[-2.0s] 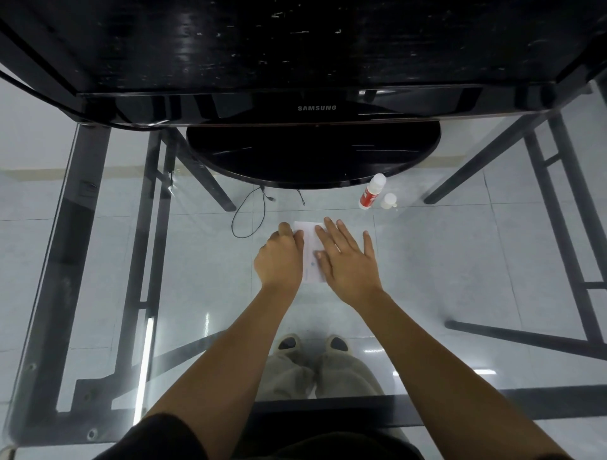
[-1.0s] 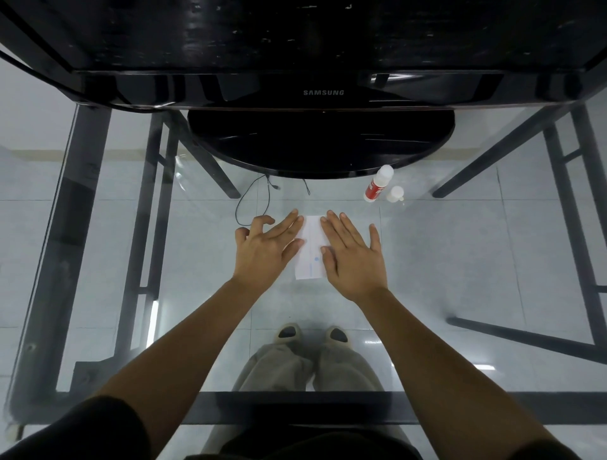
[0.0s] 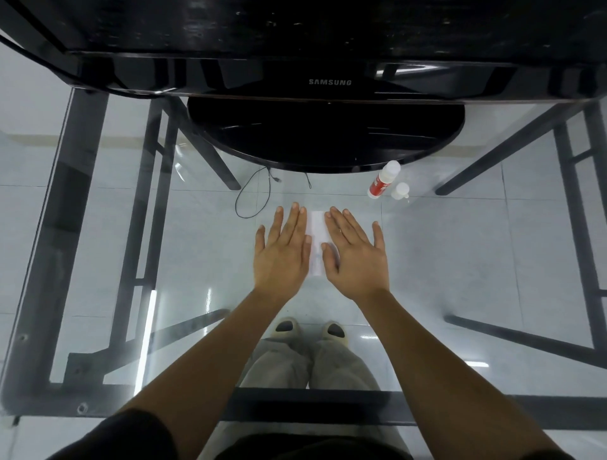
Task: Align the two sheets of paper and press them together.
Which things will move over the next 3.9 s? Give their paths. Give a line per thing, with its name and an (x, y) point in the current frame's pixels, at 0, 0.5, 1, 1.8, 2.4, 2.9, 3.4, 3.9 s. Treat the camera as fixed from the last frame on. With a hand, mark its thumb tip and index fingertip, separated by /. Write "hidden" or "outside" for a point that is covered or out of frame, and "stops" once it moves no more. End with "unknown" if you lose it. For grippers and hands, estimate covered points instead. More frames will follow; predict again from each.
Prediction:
right hand: (325, 242)/(331, 212) (343, 241)/(354, 209) (315, 276)/(317, 240) (330, 290)/(325, 254) (328, 270)/(331, 235) (323, 246)/(326, 211) (336, 239)/(335, 209) (337, 229)/(338, 212)

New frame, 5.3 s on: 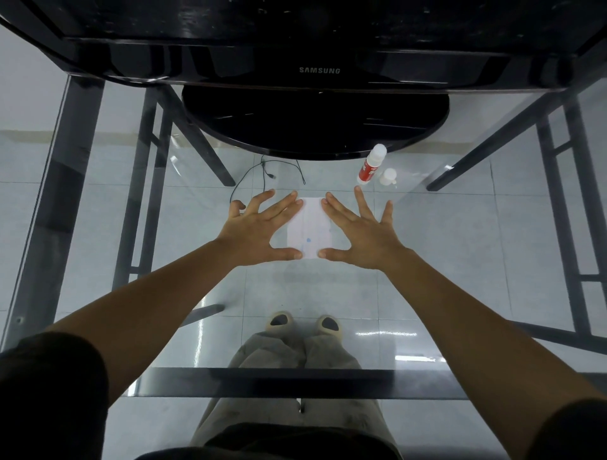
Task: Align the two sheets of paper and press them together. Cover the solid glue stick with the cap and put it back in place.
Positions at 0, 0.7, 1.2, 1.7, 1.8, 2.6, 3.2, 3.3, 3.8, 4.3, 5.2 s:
left hand: (301, 253)/(298, 196) (292, 254)/(307, 234) (291, 272)/(306, 252) (293, 274)/(305, 251) (293, 273)/(306, 251) (305, 226)/(295, 195) (298, 223)/(287, 193) (298, 224)/(287, 193) (290, 232)/(280, 208) (283, 226)/(278, 204) (375, 175)/(361, 158)
right hand: (318, 252)/(327, 196) (318, 255)/(326, 196) (323, 223)/(325, 194) (316, 234)/(326, 197) (314, 236)/(326, 197) (314, 236)/(327, 196) (315, 235)/(329, 196) (315, 235)/(330, 195) (316, 235)/(331, 204) (324, 234)/(340, 199) (378, 241)/(397, 214)

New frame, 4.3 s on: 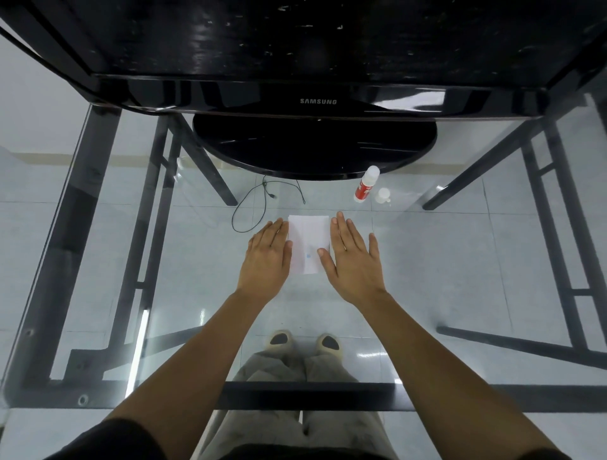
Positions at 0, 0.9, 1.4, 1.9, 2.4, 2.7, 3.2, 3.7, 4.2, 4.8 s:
red and white glue stick: (366, 185) (366, 184) (349, 148) (380, 48) (378, 34) (378, 46) (365, 65) (365, 73) (363, 63) (368, 62)
left hand: (284, 241)/(280, 221) (370, 194)/(357, 178) (347, 157)/(347, 149) (356, 69)/(347, 76) (327, 62)/(332, 80) (325, 55)/(340, 76) (317, 63)/(342, 93) (327, 89)/(346, 146) (315, 80)/(330, 137) (321, 69)/(342, 101)
right hand: (324, 248)/(338, 216) (375, 255)/(392, 230) (398, 199)/(403, 187) (382, 15)/(370, 35) (391, 7)/(370, 11) (403, 15)/(392, 8) (400, 36)/(389, 27) (396, 44)/(385, 34) (390, 43)/(381, 32) (397, 35)/(382, 37)

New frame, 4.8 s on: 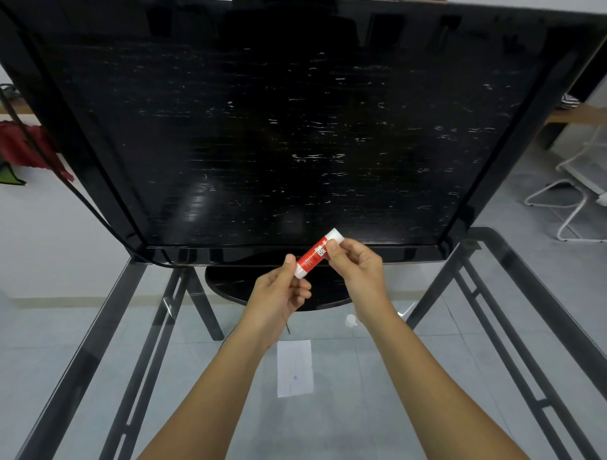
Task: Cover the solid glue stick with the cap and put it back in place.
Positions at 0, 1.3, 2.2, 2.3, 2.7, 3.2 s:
red and white glue stick: (318, 253) (296, 271) (303, 287) (303, 290) (311, 296) (323, 306)
white glue stick cap: (351, 321) (353, 311) (323, 276) (323, 279) (328, 284) (337, 297)
left hand: (296, 257)/(308, 267) (289, 283)/(284, 282) (293, 301)/(287, 295) (294, 302)/(288, 297) (302, 310)/(295, 306) (294, 322)/(282, 300)
right hand: (329, 243)/(324, 240) (347, 309)/(347, 298) (327, 281)/(323, 266) (326, 284)/(323, 269) (334, 290)/(340, 270) (327, 308)/(328, 305)

